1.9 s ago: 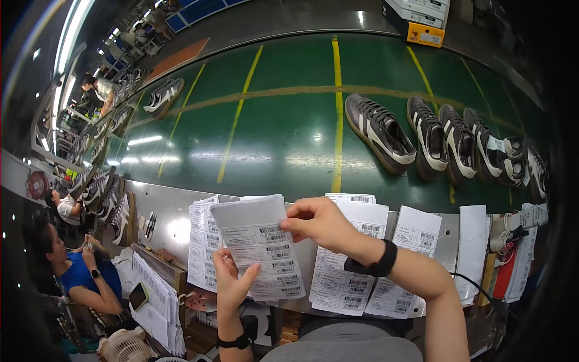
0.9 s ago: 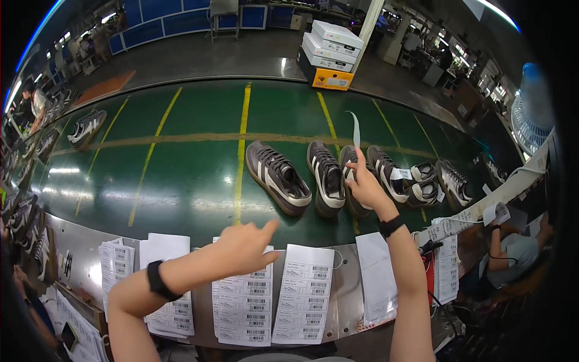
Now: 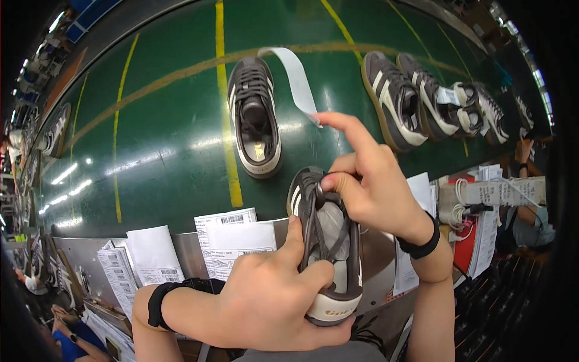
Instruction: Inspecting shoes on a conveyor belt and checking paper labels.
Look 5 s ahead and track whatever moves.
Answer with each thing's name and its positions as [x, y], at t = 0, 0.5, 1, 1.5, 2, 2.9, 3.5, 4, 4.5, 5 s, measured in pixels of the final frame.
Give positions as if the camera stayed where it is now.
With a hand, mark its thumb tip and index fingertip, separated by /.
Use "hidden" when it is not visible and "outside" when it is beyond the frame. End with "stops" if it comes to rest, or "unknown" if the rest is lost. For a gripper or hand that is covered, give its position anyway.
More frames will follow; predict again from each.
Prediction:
peeled barcode label: [294, 74] [374, 13] [233, 56] [248, 94] [337, 55] [381, 75] [413, 82] stops
gray sneaker with white stripes: [254, 116] [254, 116] [272, 179] [279, 240] [308, 156] [325, 104] [331, 105] [387, 126] stops
gray sneaker with white stripes: [326, 243] [357, 120] [389, 94] stops
left hand: [343, 313]/[323, 275] [285, 196]/[267, 148] [289, 258]/[279, 235] [290, 324]/[268, 306] [321, 244]/[311, 214] [183, 290]/[149, 262] [187, 279]/[150, 261] [186, 282]/[149, 262] [214, 303]/[181, 266] [247, 297]/[236, 271]
right hand: [340, 173]/[323, 116] [374, 93]/[387, 23] [295, 171]/[275, 98] [286, 181]/[285, 111] [351, 151]/[351, 96] [381, 76]/[391, 75] [332, 135]/[342, 120] [330, 176]/[340, 139] [300, 275]/[306, 265] [299, 286]/[300, 256]

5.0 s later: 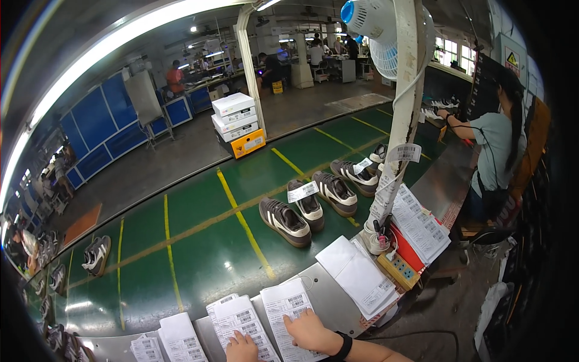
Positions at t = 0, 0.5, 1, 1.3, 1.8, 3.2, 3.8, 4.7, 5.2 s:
left hand: [260, 360]/[247, 340] [265, 360]/[255, 350] outside unknown
right hand: [295, 340]/[287, 317] [296, 343]/[287, 320] [296, 338]/[292, 321] [297, 340]/[293, 324] [295, 339]/[293, 325] [281, 349]/[275, 326] [278, 351]/[270, 328] stops

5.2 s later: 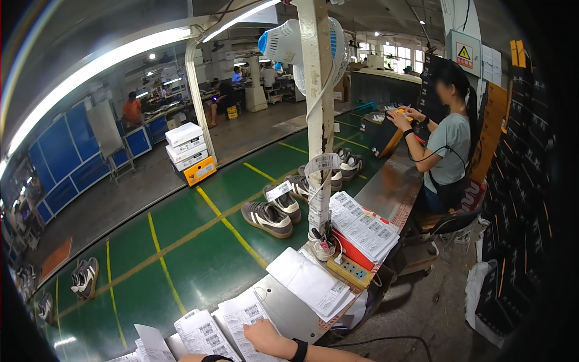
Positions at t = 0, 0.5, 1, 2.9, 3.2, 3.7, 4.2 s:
right hand: [258, 345]/[247, 328] [260, 345]/[250, 327] [263, 337]/[257, 330] [263, 350]/[255, 331] [264, 350]/[255, 332] [263, 348]/[258, 339] [271, 352]/[264, 330]

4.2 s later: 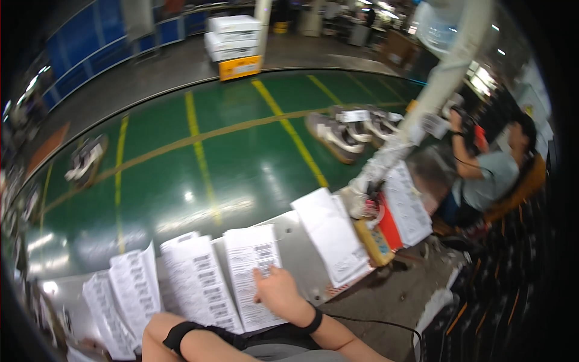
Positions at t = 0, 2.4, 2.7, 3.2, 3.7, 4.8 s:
gray sneaker with white stripes: [78, 163] [90, 158] [89, 162] [108, 182] [152, 202] [167, 201]
gray sneaker with white stripes: [90, 161] [105, 158] [105, 159] [131, 176] [191, 195] [191, 195]
left hand: outside [92, 180]/[84, 179] [94, 175]/[91, 178] [112, 164]/[114, 176] [148, 210]/[152, 186] outside
right hand: [257, 298]/[258, 271] [264, 284]/[266, 270] [273, 261]/[279, 255] [304, 270]/[317, 270] [302, 280]/[312, 280] outside

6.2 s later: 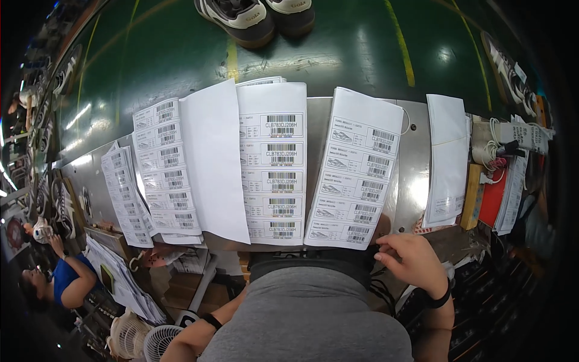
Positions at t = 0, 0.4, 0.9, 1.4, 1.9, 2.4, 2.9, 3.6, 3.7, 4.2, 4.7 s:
gray sneaker with white stripes: [235, 16] [235, 16] [235, 16] [235, 16] outside outside outside [265, 31] [286, 80] [313, 147] [330, 3]
gray sneaker with white stripes: [291, 9] [291, 9] [291, 9] [291, 9] [291, 9] [330, 38] [326, 95] [372, 11] stops
left hand: [266, 297]/[264, 288] [263, 292]/[261, 284] [265, 290]/[263, 282] [236, 253]/[243, 232] [270, 20]/outside [358, 113]/[312, 82] [325, 198]/[288, 128] [281, 59]/[263, 40] [296, 117]/[262, 87] [295, 171]/[290, 105] [140, 177]/[126, 166]
right hand: [378, 258]/[382, 244] [377, 260]/[380, 244] [373, 262]/[376, 246] [374, 258]/[377, 240] [405, 230]/[406, 213] [339, 27]/outside [321, 33]/[323, 38] [304, 1]/outside [297, 30]/[294, 0] [306, 26]/[307, 30] [257, 112]/[265, 96]

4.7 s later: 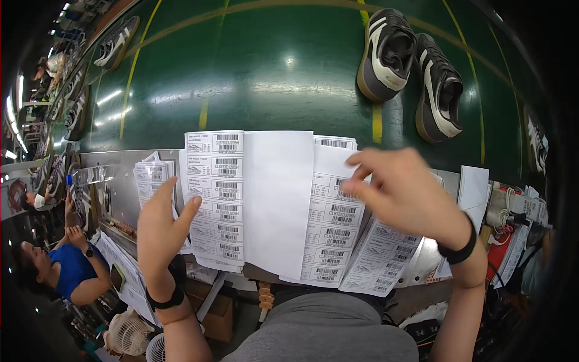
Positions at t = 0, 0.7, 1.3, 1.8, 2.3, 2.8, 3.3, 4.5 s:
stack of barcode label sheets: [219, 201] [222, 220] [314, 222] [216, 206] [204, 215] stops
peeled barcode label: hidden [227, 214] [345, 248] [467, 85] [492, 104] stops
left hand: [197, 198]/[178, 181] [211, 244]/[204, 224] [293, 273]/[276, 257] [199, 224]/[188, 210] outside unknown
right hand: [355, 177]/[358, 159] [272, 239]/[269, 205] [399, 267]/[403, 265] [470, 85]/[475, 86] [493, 187]/[503, 159] [379, 294]/[378, 274] [336, 290]/[345, 279] [334, 264]/[341, 242]

